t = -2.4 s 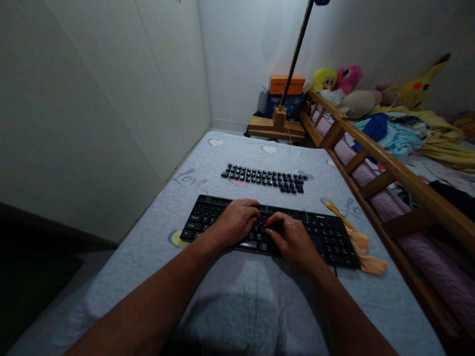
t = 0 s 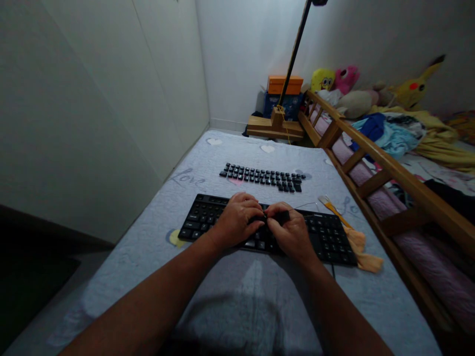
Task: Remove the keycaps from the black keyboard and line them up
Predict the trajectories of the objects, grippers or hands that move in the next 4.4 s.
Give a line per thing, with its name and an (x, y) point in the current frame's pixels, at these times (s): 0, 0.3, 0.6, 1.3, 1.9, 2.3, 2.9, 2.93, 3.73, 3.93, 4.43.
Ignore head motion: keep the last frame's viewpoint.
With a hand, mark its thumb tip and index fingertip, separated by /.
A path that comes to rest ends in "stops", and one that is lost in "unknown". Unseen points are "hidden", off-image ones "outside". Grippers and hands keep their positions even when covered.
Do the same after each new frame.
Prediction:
wire keycap puller with black handle: (283, 216) (288, 213) (288, 214) (292, 192) hidden hidden hidden hidden hidden (304, 182) (285, 219)
black keycap: (265, 216) (269, 215) (268, 211) (277, 191) (274, 188) stops
left hand: (264, 223)/(266, 220) (266, 222)/(267, 219) (264, 218)/(265, 213) (256, 208)/(258, 199) (252, 204)/(255, 199) (252, 204)/(255, 200) (252, 205)/(255, 201) (252, 205)/(255, 201) (251, 205)/(254, 202) (250, 205)/(255, 202) (247, 212)/(254, 213)
right hand: (272, 220)/(267, 219) (277, 218)/(274, 216) (280, 215)/(274, 218) (279, 195)/(277, 191) (277, 190)/(276, 187) (277, 190)/(276, 186) (277, 190)/(276, 187) (277, 190)/(276, 187) (280, 184)/(279, 183) (304, 171)/(292, 175) (272, 216)/(269, 221)

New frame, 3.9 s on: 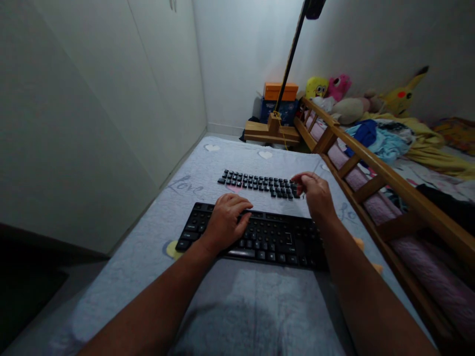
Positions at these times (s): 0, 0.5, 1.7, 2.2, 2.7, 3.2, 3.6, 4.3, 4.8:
wire keycap puller with black handle: (303, 190) (285, 228) (276, 234) (272, 234) (269, 235) (268, 231) (266, 221) (269, 216) (275, 216)
left hand: (249, 213)/(254, 210) (246, 221)/(253, 221) (247, 222)/(252, 221) (247, 222)/(252, 222) (247, 222)/(252, 222) (247, 222)/(252, 222) (248, 223)/(253, 223) (248, 222)/(254, 222) (257, 230)/(259, 226)
right hand: (302, 179)/(291, 182) (273, 225)/(270, 230) (262, 233)/(261, 237) (259, 237)/(260, 235) (258, 240)/(256, 237) (258, 235)/(257, 234) (257, 231)/(255, 232) (258, 227)/(257, 229) (263, 223)/(261, 223)

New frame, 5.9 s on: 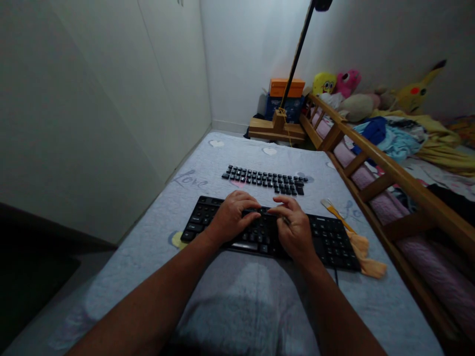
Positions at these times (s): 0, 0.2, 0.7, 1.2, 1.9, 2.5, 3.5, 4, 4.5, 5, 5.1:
wire keycap puller with black handle: (284, 219) (274, 216) (287, 201) hidden hidden hidden (285, 217) (273, 227) (270, 227) stops
black keycap: (263, 211) (263, 211) (275, 197) (270, 189) stops
left hand: (259, 214)/(262, 210) (259, 215)/(262, 211) (254, 206)/(256, 200) (250, 203)/(253, 200) (252, 205)/(254, 203) (251, 206)/(254, 203) (247, 209)/(252, 209) stops
right hand: (278, 218)/(266, 214) (270, 218)/(264, 209) (277, 201)/(275, 197) (273, 191)/(271, 187) (273, 191)/(272, 188) (274, 191)/(272, 187) (275, 215)/(270, 218) (263, 228)/(260, 227) (259, 229)/(256, 229) stops

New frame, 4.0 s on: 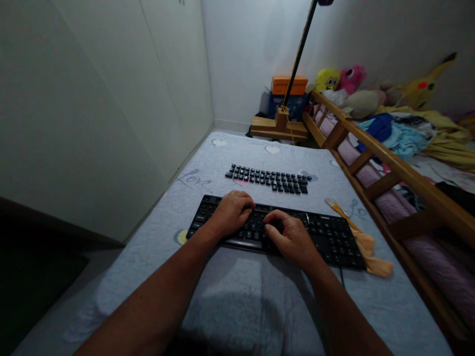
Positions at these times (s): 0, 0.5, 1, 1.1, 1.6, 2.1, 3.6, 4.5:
wire keycap puller with black handle: (278, 225) (274, 226) (272, 226) (271, 226) (270, 226) (269, 227) (269, 214) (281, 212)
left hand: (249, 211)/(255, 211) (249, 211)/(255, 211) (249, 211)/(255, 211) (249, 211)/(255, 211) (248, 211)/(255, 211) (249, 212)/(255, 212) (248, 225)/(254, 224) (253, 225)/(256, 219)
right hand: (268, 227)/(265, 225) (264, 228)/(261, 228) (261, 229)/(258, 229) (261, 229)/(258, 229) (261, 230)/(257, 229) (260, 230)/(257, 228) (259, 223)/(257, 222) (273, 219)/(270, 219)

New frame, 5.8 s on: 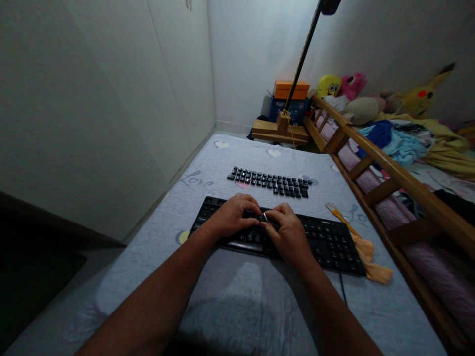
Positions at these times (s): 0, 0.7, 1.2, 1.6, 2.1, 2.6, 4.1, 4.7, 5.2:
wire keycap puller with black handle: (274, 222) hidden hidden hidden hidden hidden (274, 227) (270, 226) (266, 231)
black keycap: (262, 218) (272, 192) stops
left hand: (258, 223)/(261, 218) (255, 212)/(259, 205) (256, 213)/(260, 206) (256, 213)/(259, 206) (256, 212)/(259, 205) (255, 212)/(258, 205) (239, 214)/(245, 214) (243, 218)/(245, 215) (243, 221)/(245, 215)
right hand: (265, 222)/(262, 217) (275, 194)/(275, 192) (272, 192)/(271, 190) (272, 192)/(272, 189) (272, 192)/(271, 189) (279, 183)/(276, 185) (263, 223)/(260, 231) (261, 222)/(258, 230) (253, 231)/(254, 231)

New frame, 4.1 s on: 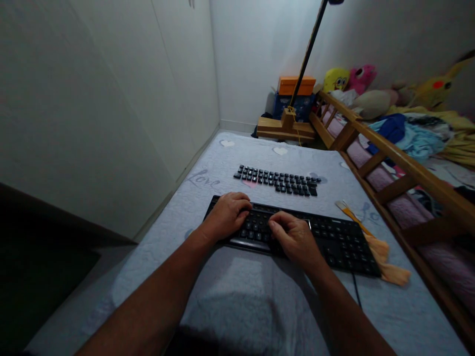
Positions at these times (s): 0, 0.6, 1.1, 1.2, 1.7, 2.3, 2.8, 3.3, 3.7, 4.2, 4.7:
wire keycap puller with black handle: (283, 225) (279, 225) (275, 230) (276, 230) (272, 230) (271, 230) (270, 228) (268, 214) (268, 211) (269, 207) (275, 209)
left hand: (246, 213)/(252, 213) (251, 217)/(253, 214) (251, 220)/(252, 214) (251, 220)/(252, 214) (249, 218)/(253, 214) (249, 218)/(255, 216) (251, 219)/(255, 221) (251, 221)/(256, 223) (252, 222)/(257, 223) (251, 223)/(257, 223) (255, 221)/(258, 218)
right hand: (272, 222)/(269, 230) (270, 221)/(266, 229) (261, 230)/(263, 230) (262, 231)/(263, 229) (262, 233)/(260, 227) (261, 232)/(259, 229) (260, 229)/(258, 228) (258, 225)/(255, 226) (259, 225)/(256, 226) (258, 222)/(258, 224) (261, 218)/(257, 215)

